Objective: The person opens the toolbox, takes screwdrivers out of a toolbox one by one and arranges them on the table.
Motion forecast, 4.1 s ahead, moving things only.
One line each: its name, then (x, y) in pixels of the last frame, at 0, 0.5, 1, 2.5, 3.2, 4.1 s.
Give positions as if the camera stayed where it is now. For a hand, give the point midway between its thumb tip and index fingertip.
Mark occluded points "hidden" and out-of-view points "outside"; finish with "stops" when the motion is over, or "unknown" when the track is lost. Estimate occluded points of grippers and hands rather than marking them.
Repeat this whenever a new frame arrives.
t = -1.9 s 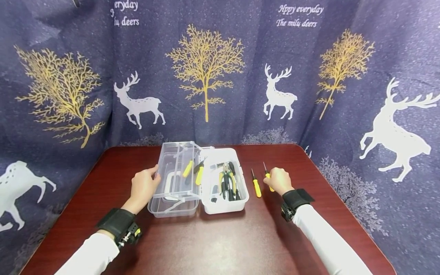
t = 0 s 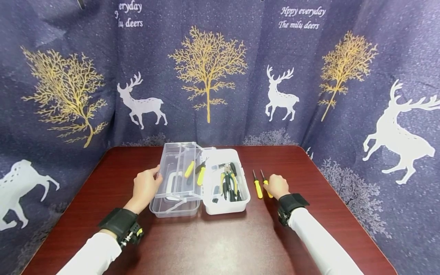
right hand: (267, 188) (267, 181) (254, 171) (206, 168) (201, 173) (203, 175)

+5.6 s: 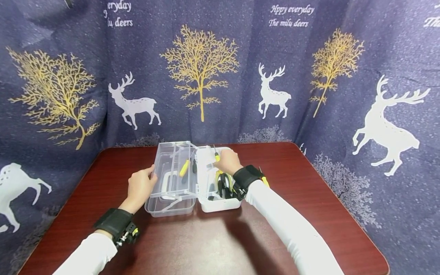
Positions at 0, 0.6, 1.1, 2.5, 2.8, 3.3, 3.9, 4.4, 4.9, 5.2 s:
yellow-handled screwdriver: (217, 157) (231, 158) (244, 161) (269, 165) (273, 165) (276, 167) (274, 172) (272, 175) stops
right hand: (216, 164) (232, 165) (245, 167) (271, 171) (275, 172) (278, 173) (278, 177) (275, 180) stops

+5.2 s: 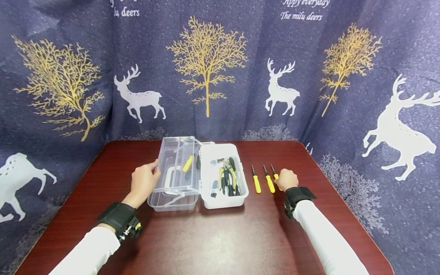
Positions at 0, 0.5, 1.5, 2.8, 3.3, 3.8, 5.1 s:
right hand: (278, 182) (277, 182) (280, 176) (239, 154) (223, 153) (209, 153) (196, 160)

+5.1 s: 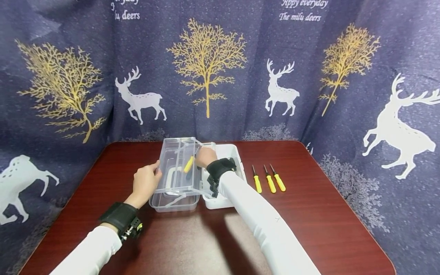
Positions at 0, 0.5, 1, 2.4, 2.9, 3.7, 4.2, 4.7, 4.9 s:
small black screwdriver: hidden hidden (197, 159) (217, 154) (232, 154) (251, 158) (263, 163) (275, 166) (279, 168)
right hand: (197, 160) (198, 161) (198, 162) (219, 160) (233, 159) (254, 164) (265, 169) (277, 172) (282, 174)

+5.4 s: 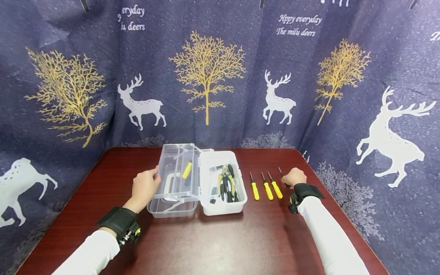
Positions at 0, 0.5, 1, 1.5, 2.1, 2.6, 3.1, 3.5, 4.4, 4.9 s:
small black screwdriver: (283, 176) (285, 180) (282, 183) stops
left hand: (157, 171) (157, 171) (156, 171) (157, 171) (157, 171) (157, 171) (157, 171) (157, 171) (158, 169) (163, 159)
right hand: (286, 183) (288, 186) (286, 190) (285, 190) (285, 187) (264, 176) (238, 172) (237, 176) (239, 176) (241, 177)

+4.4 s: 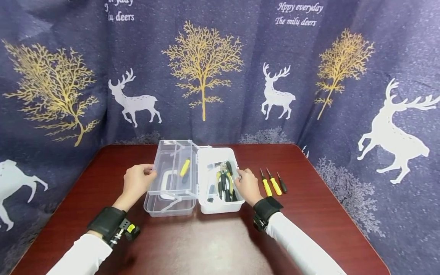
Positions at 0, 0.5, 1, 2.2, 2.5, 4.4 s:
yellow-handled screwdriver: (187, 163) (187, 163) (187, 163) (187, 163) (187, 163) (202, 174)
left hand: (152, 169) (157, 158) (154, 164) (152, 170) stops
right hand: (236, 174) (239, 175) (238, 175) (232, 169) (217, 165) (197, 200)

